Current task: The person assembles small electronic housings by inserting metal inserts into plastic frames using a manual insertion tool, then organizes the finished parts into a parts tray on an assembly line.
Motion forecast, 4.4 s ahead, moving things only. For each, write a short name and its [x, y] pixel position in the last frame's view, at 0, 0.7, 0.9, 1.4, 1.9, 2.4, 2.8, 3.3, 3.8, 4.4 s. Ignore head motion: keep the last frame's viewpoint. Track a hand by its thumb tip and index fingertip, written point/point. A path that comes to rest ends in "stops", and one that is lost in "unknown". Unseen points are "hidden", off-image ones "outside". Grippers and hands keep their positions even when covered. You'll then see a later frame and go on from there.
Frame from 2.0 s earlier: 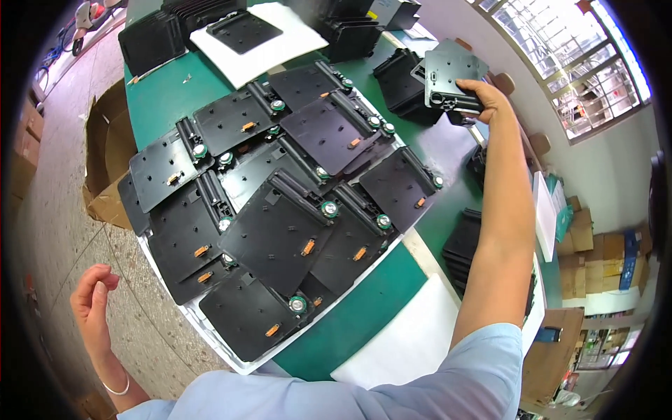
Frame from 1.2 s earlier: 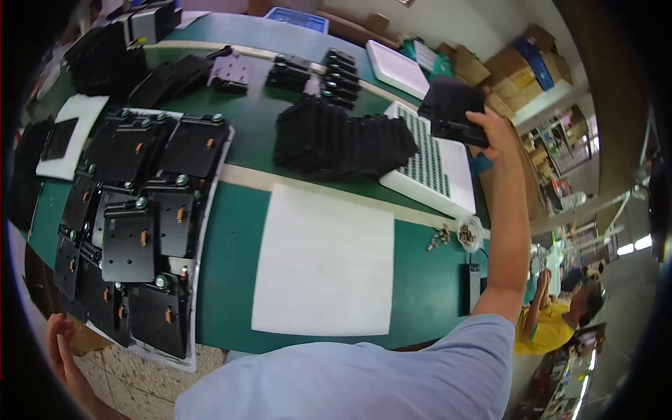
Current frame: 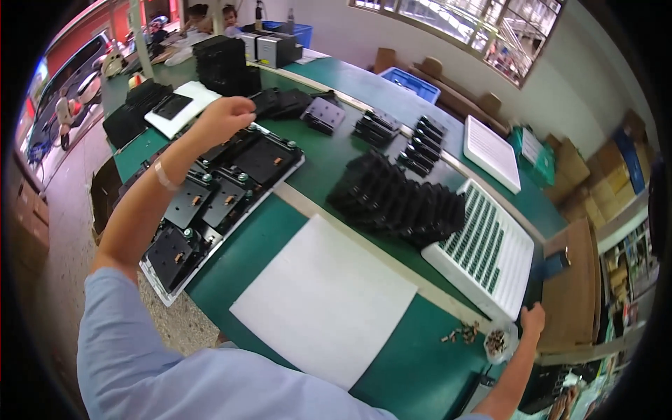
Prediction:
bunch of black plastic plates: [323, 114] [323, 114] [323, 114] [307, 118] [291, 111] [267, 104] [299, 101] [311, 98] [444, 130] [463, 378]
stack of black plastic plates: [278, 104] [278, 104] [299, 97] [275, 111] [276, 108] [268, 106] [262, 105] [254, 103] [276, 76] [419, 257]
left hand: [251, 118]/[252, 110] [266, 110]/[268, 85] [270, 115]/[270, 87] [264, 123]/[268, 98] [267, 119]/[270, 91] [270, 107]/[268, 87] [268, 101]/[268, 88] [265, 74]/[262, 76] [248, 33]/[254, 35] [409, 237]/[416, 235]
right hand: [526, 310]/[537, 305] [339, 110]/[352, 112] [342, 114]/[344, 132] [333, 109]/[346, 112] [329, 94]/[329, 97] [295, 73]/[294, 77] [332, 80]/[336, 81] [345, 85]/[348, 89] [489, 125]/[478, 128] [492, 390]/[497, 369]

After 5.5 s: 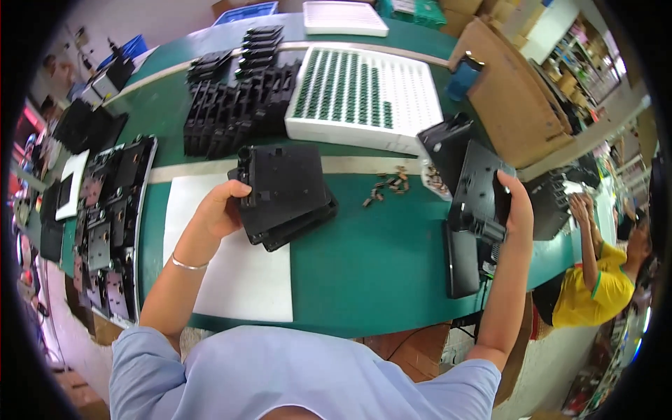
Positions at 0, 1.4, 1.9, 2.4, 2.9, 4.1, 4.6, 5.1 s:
bunch of black plastic plates: [470, 178] [510, 159] [469, 138] [474, 139] [474, 139] [474, 139] hidden hidden
stack of black plastic plates: [286, 194] [304, 232] [293, 225] [414, 129] [429, 78] [416, 91] [354, 88] [354, 88]
left hand: [248, 188]/[265, 177] [249, 226]/[277, 205] [237, 224]/[264, 198] [387, 101]/[395, 102] [200, 182]/[211, 167] [159, 252]/[167, 243] [167, 270]/[170, 260] [99, 351]/[98, 346]
right hand: [499, 172]/[491, 165] [520, 156]/[520, 152] [491, 142]/[504, 149] [448, 120]/[420, 116] [441, 71]/[454, 79] [445, 72]/[455, 85] [327, 59]/[326, 51] [143, 118]/[149, 112]

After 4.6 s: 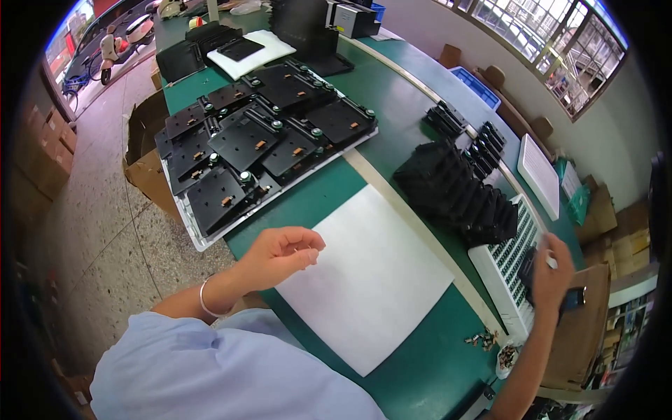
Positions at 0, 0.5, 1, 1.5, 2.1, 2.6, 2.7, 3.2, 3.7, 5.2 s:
black plastic plate: [332, 65] [332, 65] [332, 65] [334, 64] [340, 60] [323, 47] stops
white tray of assembled black housings: [257, 136] [257, 136] [257, 136] [257, 136] [257, 136] [257, 136] [257, 136] [257, 136] [257, 136] [243, 138]
left hand: [310, 257]/[317, 248] [133, 209]/[138, 205] [129, 210]/[132, 207] unknown
right hand: [542, 244]/[544, 236] [383, 102]/[388, 103] [348, 59]/[362, 70] [350, 60]/[355, 68] [355, 56]/[356, 59] [328, 44]/[332, 41] [331, 46]/[335, 43] [376, 57]/[379, 63] [367, 189]/[366, 184] [360, 186]/[357, 183]

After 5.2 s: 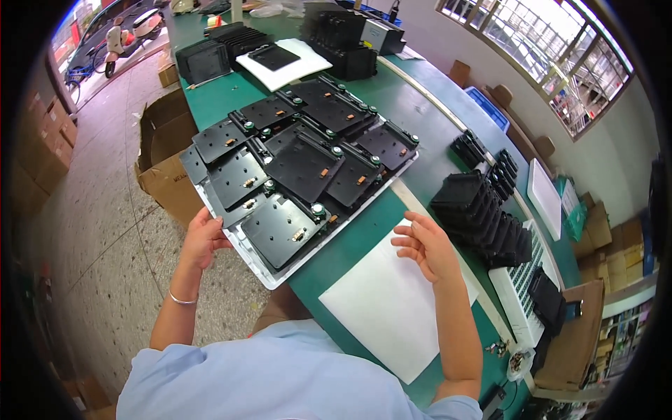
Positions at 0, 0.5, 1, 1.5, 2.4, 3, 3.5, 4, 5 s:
black plastic housing plate: hidden hidden hidden hidden [541, 292] [541, 290] [541, 285] [573, 303] [427, 316]
white tray of assembled black housings: [294, 163] [318, 160] [320, 154] stops
left hand: [223, 216]/[227, 205] [211, 197]/[217, 191] [179, 175]/[176, 165] [384, 286]/[397, 259] [397, 304]/[409, 273] [397, 305]/[409, 275] [394, 307]/[406, 277] [394, 308]/[407, 278] [383, 308]/[395, 304]
right hand: [417, 223]/[408, 216] [432, 348]/[424, 334] [465, 361]/[470, 353] [525, 323]/[523, 322] [532, 297]/[551, 302] [541, 288]/[548, 289] [530, 268]/[535, 272] [583, 301]/[580, 297] [464, 333]/[467, 321]

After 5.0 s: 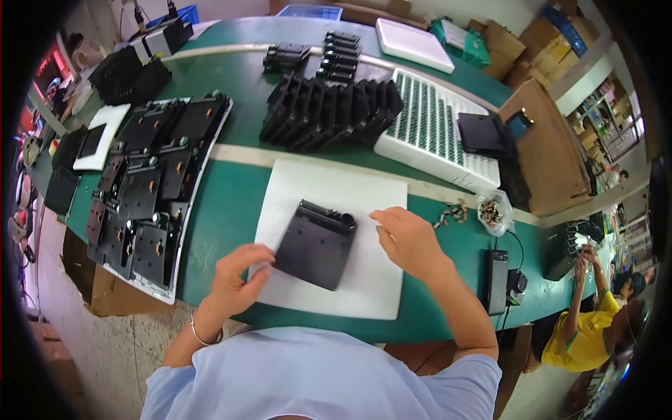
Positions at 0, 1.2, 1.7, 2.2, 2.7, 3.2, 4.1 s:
black plastic housing plate: [316, 245] [323, 257] stops
small orange metal insert: hidden hidden hidden [394, 226] [371, 228] stops
left hand: [263, 268]/[266, 257] [321, 246]/[330, 218] [343, 235]/[345, 219] [336, 235]/[344, 218] [334, 233]/[341, 215] stops
right hand: [379, 232]/[370, 218] [420, 237]/[425, 222] [429, 225]/[434, 221] [393, 231]/[395, 222] [377, 242]/[379, 219] [379, 237]/[379, 222] [377, 232]/[376, 225]

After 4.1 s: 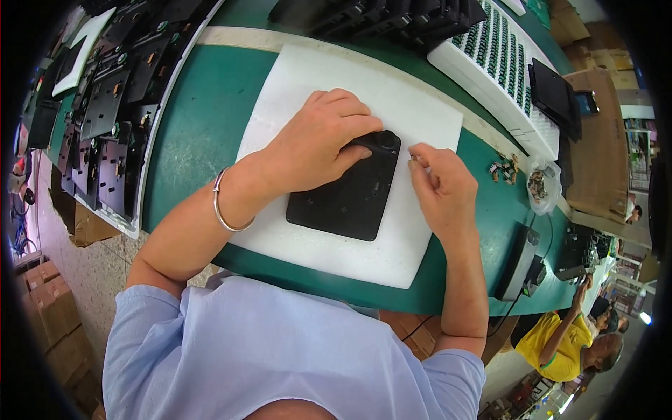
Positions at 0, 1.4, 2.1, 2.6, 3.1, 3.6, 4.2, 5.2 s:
stack of black plastic plates: [554, 98] [554, 98] [554, 98] [554, 98] [554, 98] [554, 98] [554, 98] [540, 95]
black plastic housing plate: [344, 186] hidden hidden [346, 191] [346, 191] [344, 182] [344, 176] [341, 172]
small orange metal insert: [414, 157] [382, 188] [381, 186] [382, 187] [381, 183] [380, 191] [375, 183] [375, 183]
right hand: [416, 166]/[417, 157] [389, 191]/[388, 177] [389, 193]/[388, 178] [390, 195]/[388, 180] [390, 194]/[391, 178] [382, 199]/[387, 190] [441, 163]/[446, 146] [561, 103]/[571, 129]

